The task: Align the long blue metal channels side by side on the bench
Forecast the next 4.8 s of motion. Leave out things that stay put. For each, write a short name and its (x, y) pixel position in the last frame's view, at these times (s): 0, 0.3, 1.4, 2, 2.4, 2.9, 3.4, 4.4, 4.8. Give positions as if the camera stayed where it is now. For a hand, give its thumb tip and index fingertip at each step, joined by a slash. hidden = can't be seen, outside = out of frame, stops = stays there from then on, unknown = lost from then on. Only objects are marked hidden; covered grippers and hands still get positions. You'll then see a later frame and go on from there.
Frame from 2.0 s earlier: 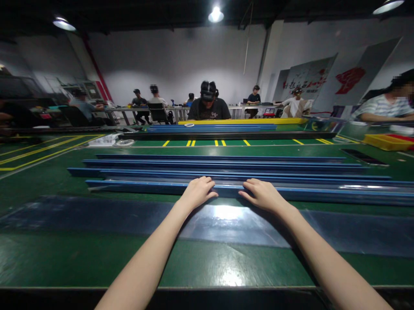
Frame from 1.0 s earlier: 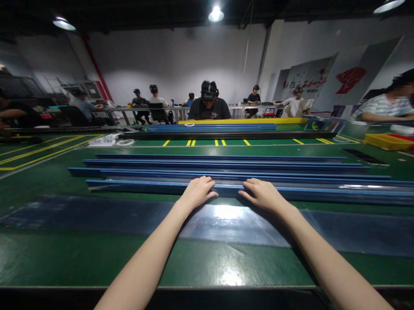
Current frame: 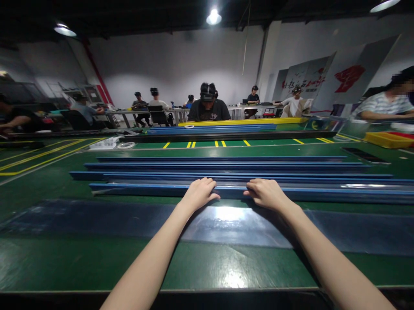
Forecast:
long blue metal channel: (275, 189) (285, 189) stops
right hand: (246, 191)/(251, 193) (257, 191)/(263, 195) (256, 192)/(260, 194) (256, 191)/(261, 194) (256, 191)/(261, 194) (255, 191)/(260, 193) (251, 189)/(257, 192) (244, 190)/(246, 191) (245, 189)/(247, 190)

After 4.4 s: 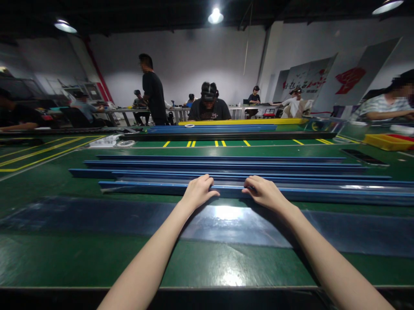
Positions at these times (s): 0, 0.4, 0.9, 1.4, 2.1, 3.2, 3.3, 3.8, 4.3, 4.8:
long blue metal channel: (285, 190) (285, 190) (284, 191) (288, 191) (299, 192) stops
right hand: (243, 190)/(245, 190) (244, 189)/(247, 190) (240, 191)/(243, 191) (246, 190)/(252, 194) (257, 191)/(264, 195) (244, 192)/(247, 193) stops

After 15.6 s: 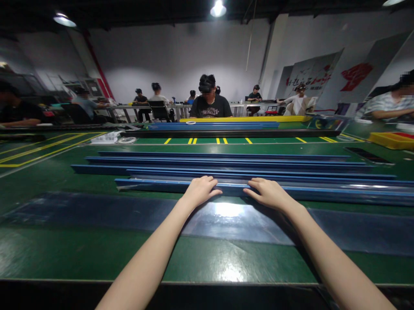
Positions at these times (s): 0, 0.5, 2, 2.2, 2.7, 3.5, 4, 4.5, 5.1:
long blue metal channel: (301, 191) (301, 191) (302, 191) (302, 191) (302, 190) (317, 191) stops
right hand: (245, 189)/(247, 189) (245, 189)/(247, 190) (245, 189)/(247, 189) (245, 189)/(247, 189) (241, 189)/(244, 188) (260, 190)/(266, 192) (247, 192)/(249, 190) (244, 192)/(246, 188) (243, 191)/(246, 190)

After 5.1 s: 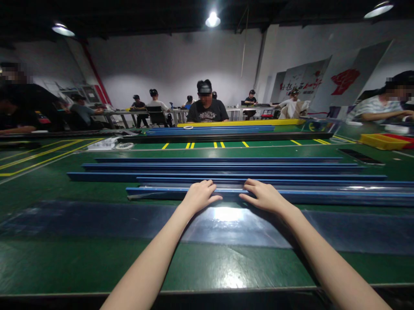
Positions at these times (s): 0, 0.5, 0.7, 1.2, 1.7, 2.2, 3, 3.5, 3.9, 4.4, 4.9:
long blue metal channel: (311, 193) (311, 193) (312, 192) (308, 193) (305, 193) (306, 192) (318, 194) (320, 194) stops
left hand: (221, 198)/(214, 192) (221, 198)/(215, 192) (221, 197)/(214, 192) (216, 199)/(209, 195) (202, 199)/(195, 193) (191, 196)/(183, 193) (192, 200)/(189, 196) (189, 200)/(186, 194) (187, 199)/(183, 195) (186, 199)/(181, 195) (187, 199)/(179, 195)
right hand: (241, 195)/(243, 194) (241, 194)/(243, 193) (241, 195)/(244, 194) (241, 195)/(241, 192) (221, 198)/(226, 196) (216, 195)/(220, 195) (233, 197)/(237, 197) (219, 198)/(222, 195) stops

